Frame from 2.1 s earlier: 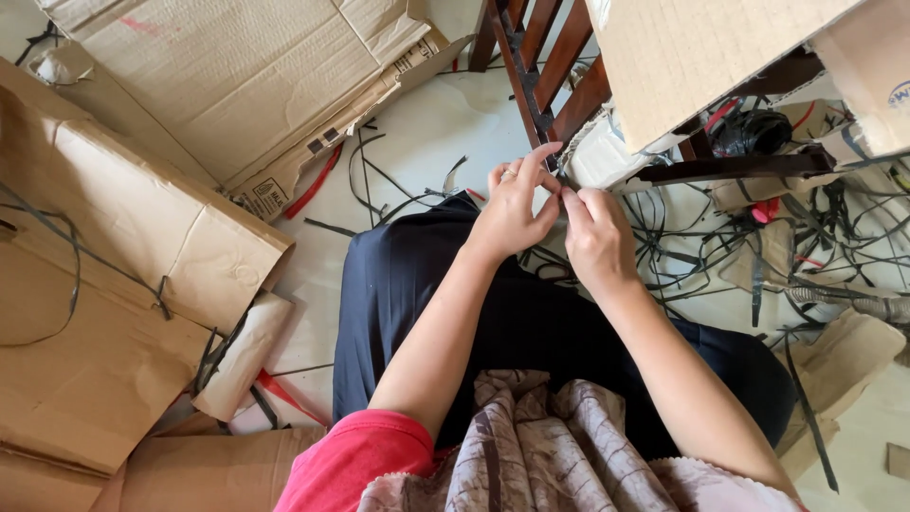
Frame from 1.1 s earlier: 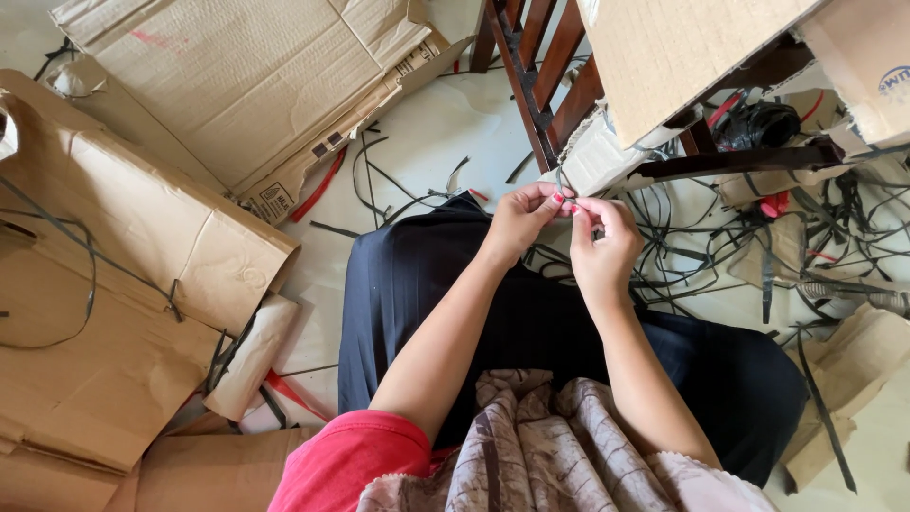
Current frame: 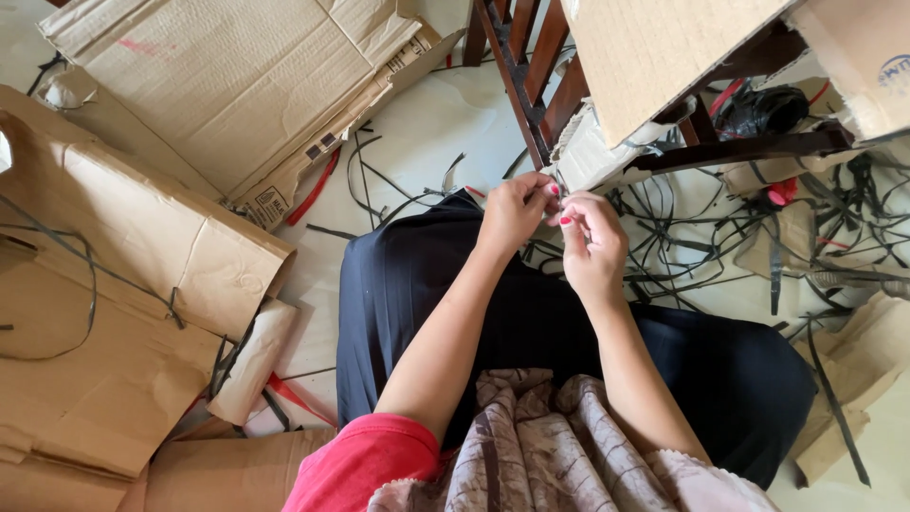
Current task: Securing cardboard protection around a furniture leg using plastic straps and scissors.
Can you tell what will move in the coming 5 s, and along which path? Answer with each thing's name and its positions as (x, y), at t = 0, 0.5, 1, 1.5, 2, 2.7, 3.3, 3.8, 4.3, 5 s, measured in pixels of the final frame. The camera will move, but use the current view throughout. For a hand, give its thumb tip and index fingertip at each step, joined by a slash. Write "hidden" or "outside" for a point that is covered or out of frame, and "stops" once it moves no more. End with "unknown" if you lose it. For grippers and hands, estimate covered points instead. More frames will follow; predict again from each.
black plastic strap: (560, 192) (555, 187) (560, 196) (560, 188) (564, 189) (577, 206) (577, 202) (577, 198) (567, 193) (563, 193)
left hand: (553, 187)/(557, 191) (538, 167)/(540, 195) (530, 182)/(534, 190) (520, 169)/(531, 186) (524, 174)/(536, 175) (572, 192)/(573, 205) (562, 199)/(583, 205) (569, 199)/(575, 198) (564, 188)/(571, 186) (567, 210)/(566, 205)
right hand: (565, 210)/(561, 218) (562, 205)/(554, 214) (585, 206)/(575, 214) (572, 206)/(567, 216) (590, 201)/(576, 206) (591, 214)/(588, 214) (585, 211)/(577, 219) (577, 203)/(577, 204) (584, 204)/(571, 205) (576, 205)/(573, 204)

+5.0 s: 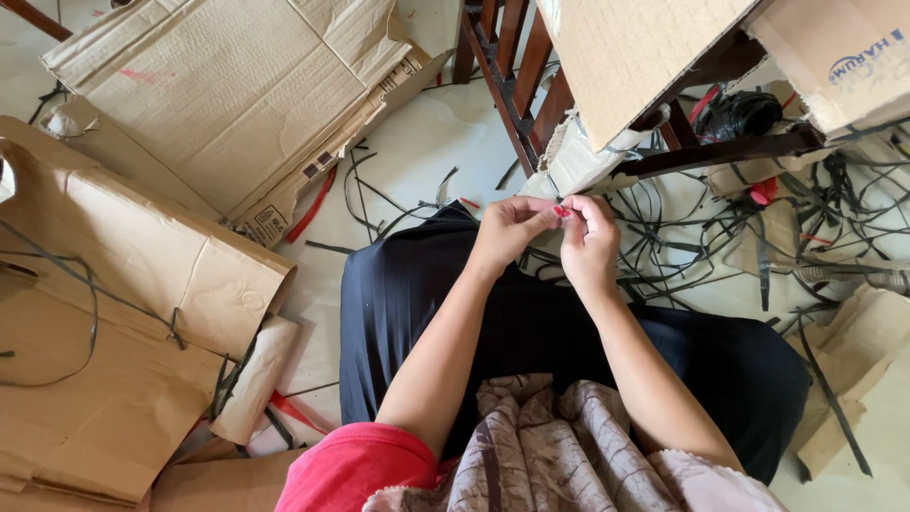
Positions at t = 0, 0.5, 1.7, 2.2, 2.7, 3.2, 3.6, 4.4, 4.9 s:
black-handled scissors: hidden hidden hidden hidden hidden (591, 255) (584, 336) (578, 250) (608, 271)
left hand: (561, 212)/(559, 207) (543, 197)/(548, 199) (552, 213)/(547, 216) (548, 202)/(577, 206) (534, 193)/(565, 204) (559, 190)/(592, 195) (547, 205)/(558, 231) (538, 211)/(542, 232) (523, 219)/(510, 231)
right hand: (569, 207)/(566, 206) (570, 209)/(574, 209) (568, 262)/(572, 256) (547, 284)/(536, 288) (539, 271)/(559, 269) (583, 260)/(575, 275) (594, 372)/(575, 382) (604, 253)/(588, 305) (622, 291)/(619, 295)

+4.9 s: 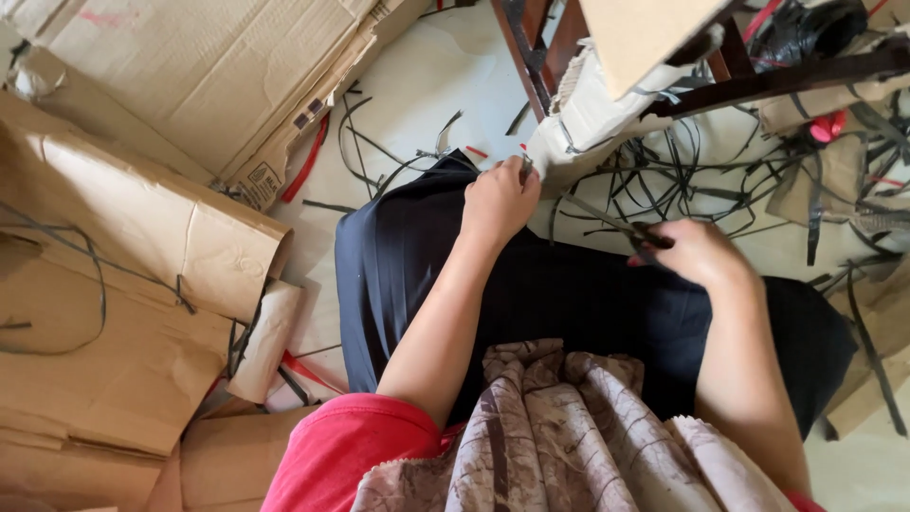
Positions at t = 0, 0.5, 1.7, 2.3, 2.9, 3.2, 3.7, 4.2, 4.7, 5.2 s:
black-handled scissors: (628, 232) (666, 212) stops
black plastic strap: (526, 168) (546, 244) (559, 243) (540, 194) (533, 188) (539, 187) (554, 183) (553, 178) (557, 177) (547, 171)
left hand: (532, 175)/(518, 189) (549, 256)/(540, 238) (535, 199)/(525, 169) (537, 191)/(556, 144) (516, 138)/(523, 139) (515, 136)/(522, 149) (538, 176)/(547, 182) (554, 188)/(551, 178) (553, 182)/(561, 179) (551, 175)/(538, 161)
right hand: (643, 252)/(641, 255) (657, 230)/(673, 238) (622, 197)/(619, 193) (543, 182)/(551, 167) (553, 187)/(552, 187) (582, 176)/(571, 176) (576, 200)/(572, 194) (552, 194)/(560, 196) (570, 180)/(564, 190) (573, 178)/(555, 184)

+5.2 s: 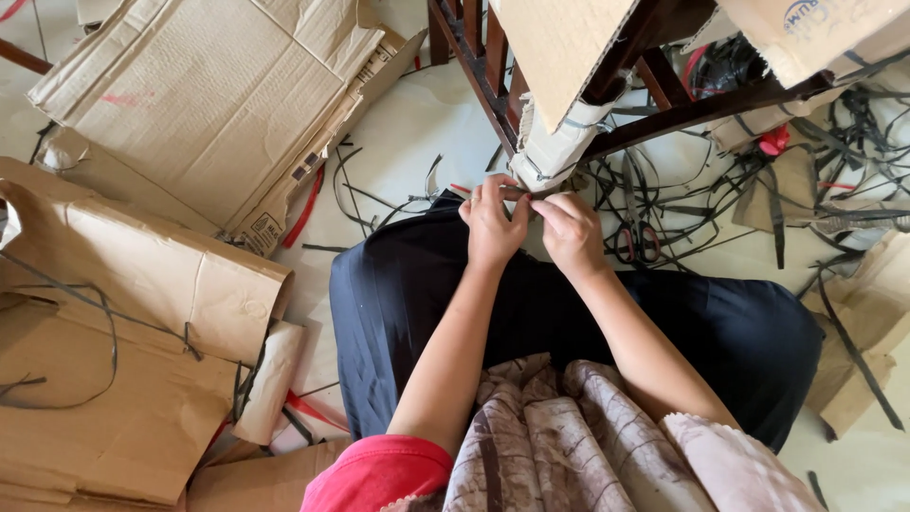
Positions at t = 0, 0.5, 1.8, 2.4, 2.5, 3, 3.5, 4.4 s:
left hand: (528, 199)/(515, 188) (530, 212)/(528, 211) (508, 190)/(513, 201) (502, 186)/(509, 195) (501, 183)/(504, 194) (519, 189)/(520, 195) (529, 202)/(527, 199) (520, 217)/(512, 186)
right hand: (547, 201)/(531, 206) (541, 211)/(538, 207) (543, 218)/(533, 218) (545, 213)/(527, 219) (550, 216)/(533, 224) (537, 219)/(530, 215) (536, 213)/(525, 216) (530, 205)/(524, 203)

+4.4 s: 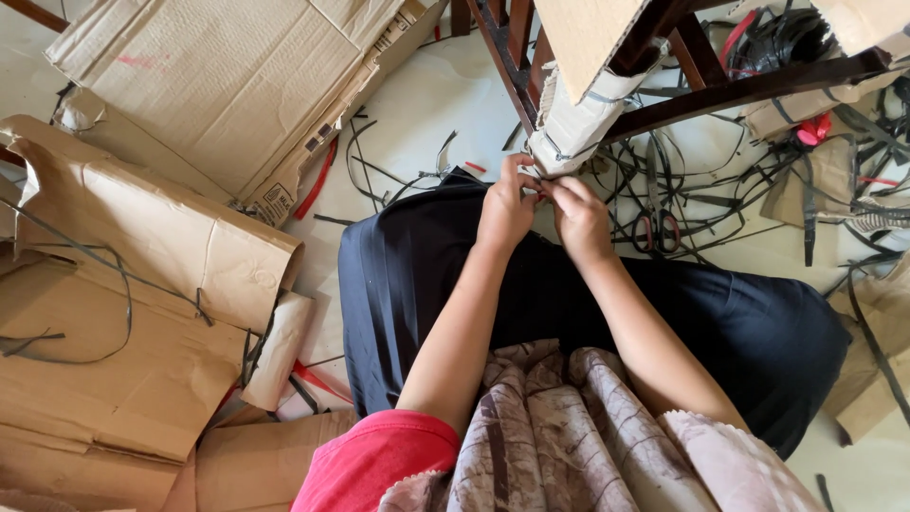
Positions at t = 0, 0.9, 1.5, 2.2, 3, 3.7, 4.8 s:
left hand: (536, 198)/(530, 165) (541, 195)/(539, 189) (538, 180)/(538, 183) (540, 184)/(539, 185) (539, 188)/(538, 190) (540, 183)/(537, 189) (532, 192)/(529, 195)

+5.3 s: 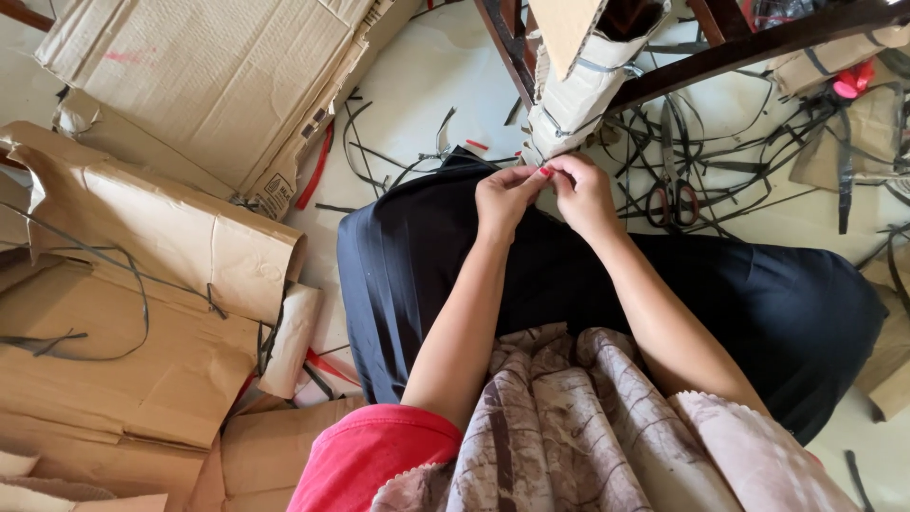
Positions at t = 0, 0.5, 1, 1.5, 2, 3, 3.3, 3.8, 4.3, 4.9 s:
black-handled scissors: (671, 186) (671, 186) (671, 186) (674, 171) (645, 178) (593, 240) (598, 240) (593, 237) (577, 225) (573, 228)
left hand: (547, 171)/(540, 169) (530, 152)/(536, 158) (529, 136)/(531, 140) (569, 170)/(518, 138) (557, 149)/(545, 155) (538, 147)/(532, 151) (542, 152)/(538, 158) (538, 156)/(528, 160) (527, 157)/(529, 154) (512, 165)/(511, 161)
right hand: (548, 169)/(543, 166) (561, 171)/(569, 174) (582, 173)/(601, 168) (649, 199)/(674, 199) (631, 176)/(634, 193) (614, 276)/(590, 280) (620, 277)/(599, 286) (617, 273)/(598, 282) (572, 241)/(585, 262) (562, 241)/(575, 264)

